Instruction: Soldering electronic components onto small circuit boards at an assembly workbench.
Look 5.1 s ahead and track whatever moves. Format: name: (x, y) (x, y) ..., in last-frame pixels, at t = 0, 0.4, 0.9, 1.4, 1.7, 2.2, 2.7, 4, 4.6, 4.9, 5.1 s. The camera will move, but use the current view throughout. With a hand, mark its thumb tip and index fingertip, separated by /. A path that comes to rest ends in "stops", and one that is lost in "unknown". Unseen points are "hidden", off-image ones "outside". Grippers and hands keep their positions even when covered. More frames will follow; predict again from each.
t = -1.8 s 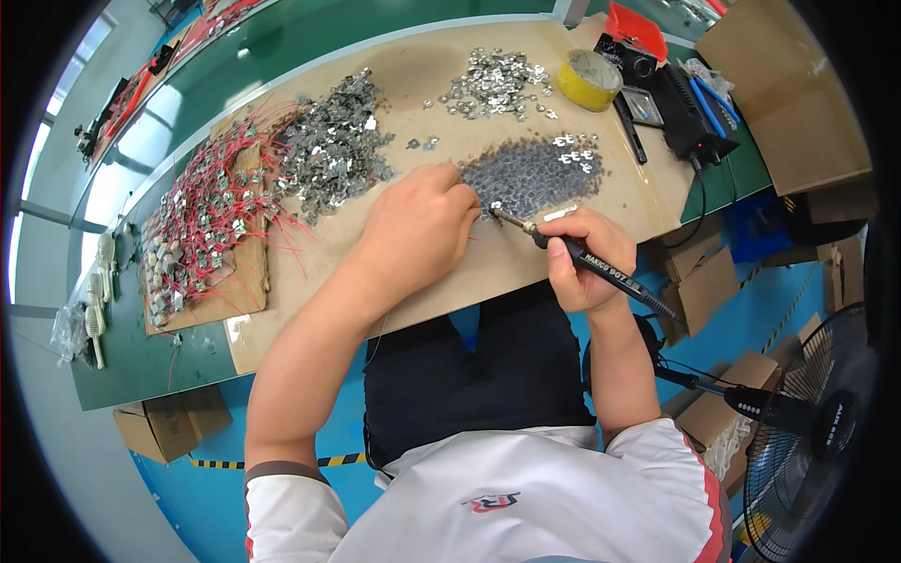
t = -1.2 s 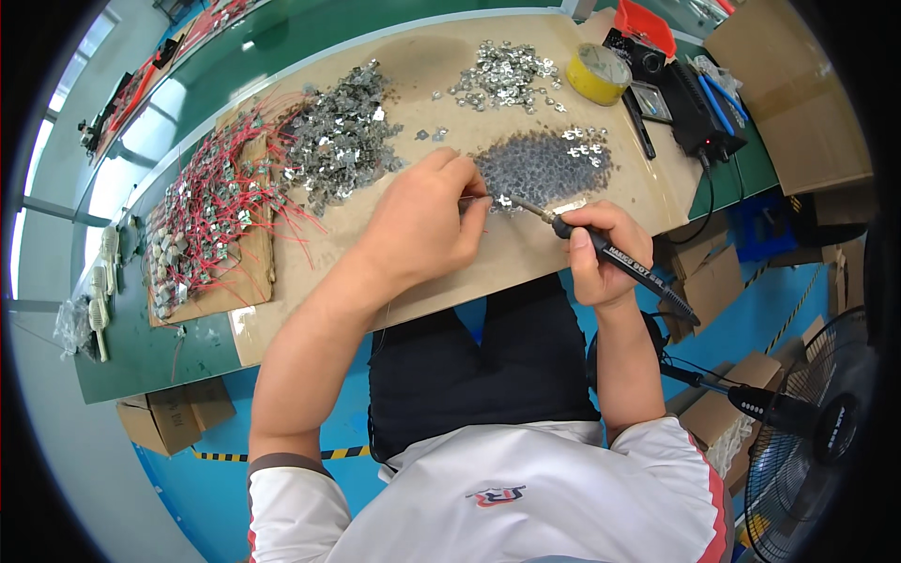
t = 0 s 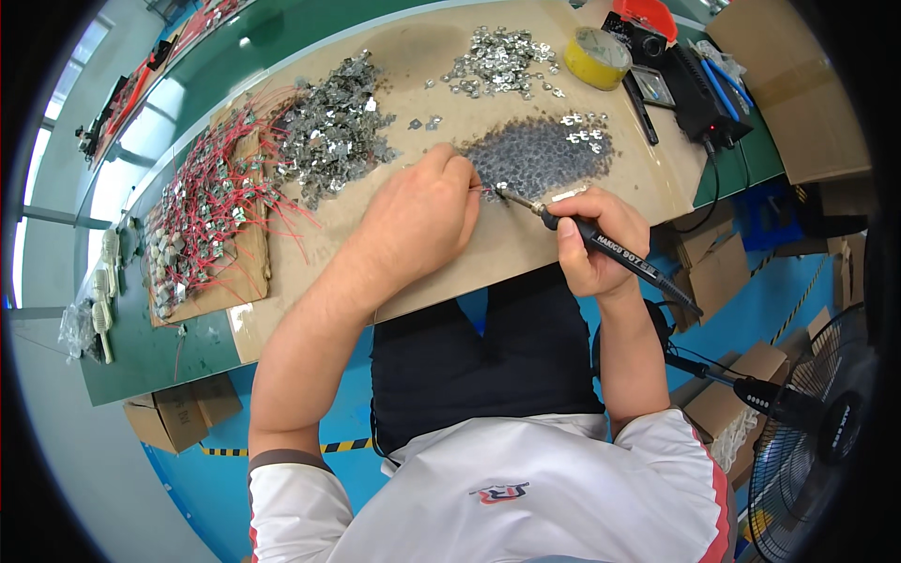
black soldering iron: (588, 235) (589, 234) (587, 233) (602, 147) (448, 97) (532, 109) (550, 164) (603, 222) (599, 180) (541, 177) (545, 177)
small circuit board with red wires: hidden hidden hidden hidden hidden hidden hidden (477, 203) (451, 202) (407, 177) (389, 147)
small silver contact plate: (501, 187) (501, 187) (501, 187) (501, 187) (501, 187) (501, 187) (501, 187) (501, 187) (501, 187) (497, 202) (473, 217)
small silver contact plate: hidden hidden hidden hidden hidden (459, 95) hidden (516, 164) (516, 164) hidden hidden
left hand: (473, 194)/(466, 187) (475, 192)/(468, 187) (476, 192)/(468, 187) (484, 192)/(469, 189) (486, 193)/(475, 185) (473, 191)/(470, 183) (482, 194)/(470, 189) (470, 204)/(461, 199) (448, 200)/(437, 185) (378, 225)/(364, 219) (362, 187)/(351, 191)
right hand: (565, 218)/(563, 207) (566, 217)/(562, 206) (564, 217)/(562, 207) (570, 132)/(553, 109) (419, 94)/(392, 73) (475, 104)/(471, 70) (507, 158)/(507, 125) (581, 203)/(574, 189) (568, 160)/(557, 139) (518, 166)/(510, 140) (522, 168)/(512, 141)

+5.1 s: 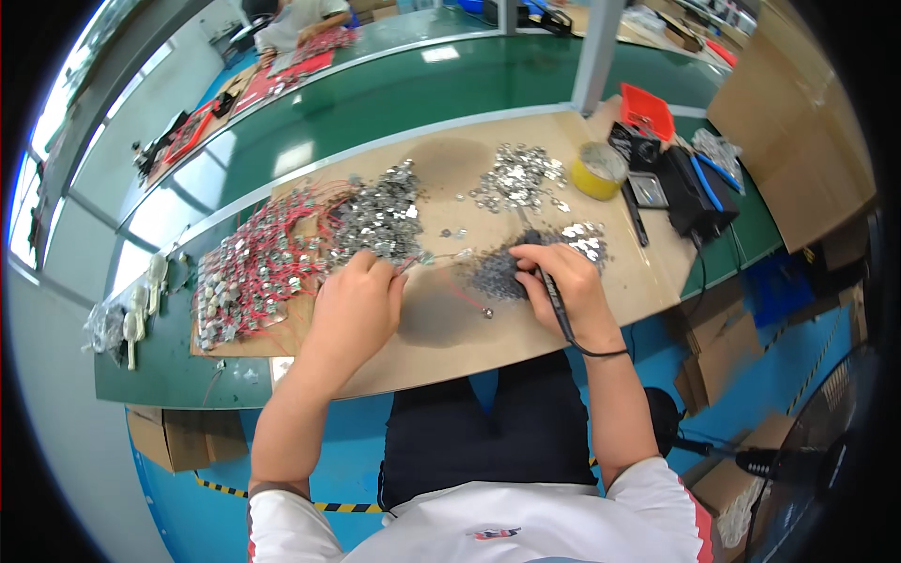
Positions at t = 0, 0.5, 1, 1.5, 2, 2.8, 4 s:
black soldering iron: (548, 281) (548, 275) (553, 273) (560, 275) (555, 271) (563, 268) (518, 298)
small circuit board with red wires: (427, 258) (388, 101) stops
left hand: (401, 279)/(391, 281) (375, 106)/(358, 112) (256, 290)/(253, 288) (235, 292)/(226, 286) (178, 263)/(177, 259) (379, 304)/(379, 283) (440, 240)/(432, 244)
right hand: (530, 274)/(522, 252) (532, 270)/(523, 252) (535, 269)/(523, 250) (539, 268)/(528, 247) (533, 264)/(524, 244) (534, 260)/(531, 234) (501, 292)/(488, 275)

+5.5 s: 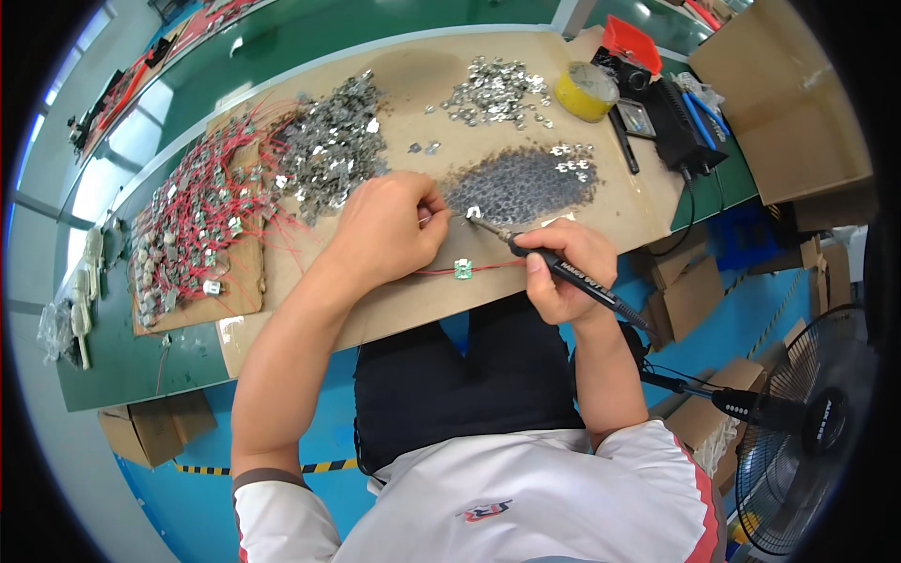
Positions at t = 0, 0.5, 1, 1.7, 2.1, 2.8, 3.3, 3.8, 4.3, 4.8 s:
black soldering iron: (556, 263) (551, 268) (555, 261) (550, 261) (573, 252) (532, 263) (543, 255) (530, 255) (549, 240) (537, 227)
small circuit board with red wires: (462, 269) (462, 269) (462, 269) (462, 269) (462, 269) (453, 248) (451, 243) (445, 217) (443, 227) (435, 228)
thin solder wire: hidden hidden hidden (359, 357) (372, 349) (363, 347) (365, 349) (364, 336) stops
left hand: (440, 218)/(431, 213) (436, 221)/(427, 218) (440, 218)/(432, 216) (442, 220)/(432, 216) (441, 202)/(432, 203) (468, 261)/(471, 238) (464, 258)/(470, 247) (449, 219)/(445, 218) (445, 233)/(444, 225) (437, 217)/(432, 215)
right hand: (534, 254)/(529, 238) (526, 260)/(524, 244) (532, 253)/(529, 240) (528, 253)/(525, 239) (533, 249)/(537, 224) (487, 261)/(491, 243) (496, 247)/(503, 224) (487, 245)/(496, 219) (498, 234)/(512, 206) (496, 226)/(495, 203)

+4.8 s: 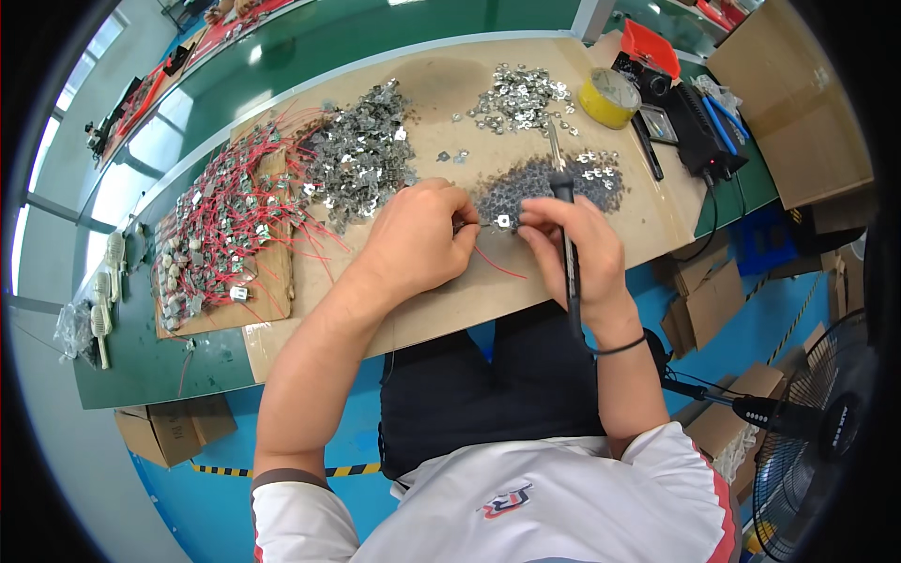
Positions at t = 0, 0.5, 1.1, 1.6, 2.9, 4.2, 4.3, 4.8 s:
black soldering iron: (569, 236) (535, 233) (598, 252) (583, 267) (577, 269) (566, 233) (561, 235) (550, 242)
thin solder wire: (393, 342) (392, 350) (392, 360) (390, 365) (390, 365) hidden hidden hidden
right hand: (528, 234)/(528, 212) (511, 229)/(502, 204) (572, 244)/(570, 217) (566, 253)/(560, 244) (561, 255)/(555, 242) (537, 222)/(532, 205) (535, 221)/(529, 205) (529, 229)/(522, 213)

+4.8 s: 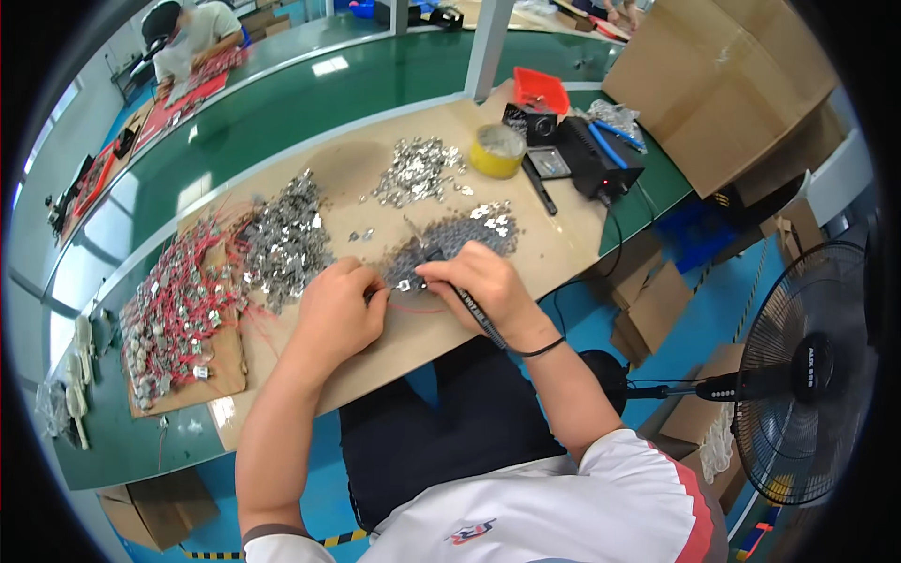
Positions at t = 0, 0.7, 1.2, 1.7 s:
black soldering iron: (460, 290) (478, 283) (530, 289) (514, 302)
small circuit board with red wires: (380, 300) (344, 244) (378, 263) (407, 286)
left hand: (382, 292)/(376, 289) (364, 228)/(354, 218) (393, 257)/(387, 256) (408, 282)/(402, 281)
right hand: (441, 283)/(430, 269) (452, 267)/(446, 246) (508, 275)/(502, 268) (496, 288)/(490, 282)

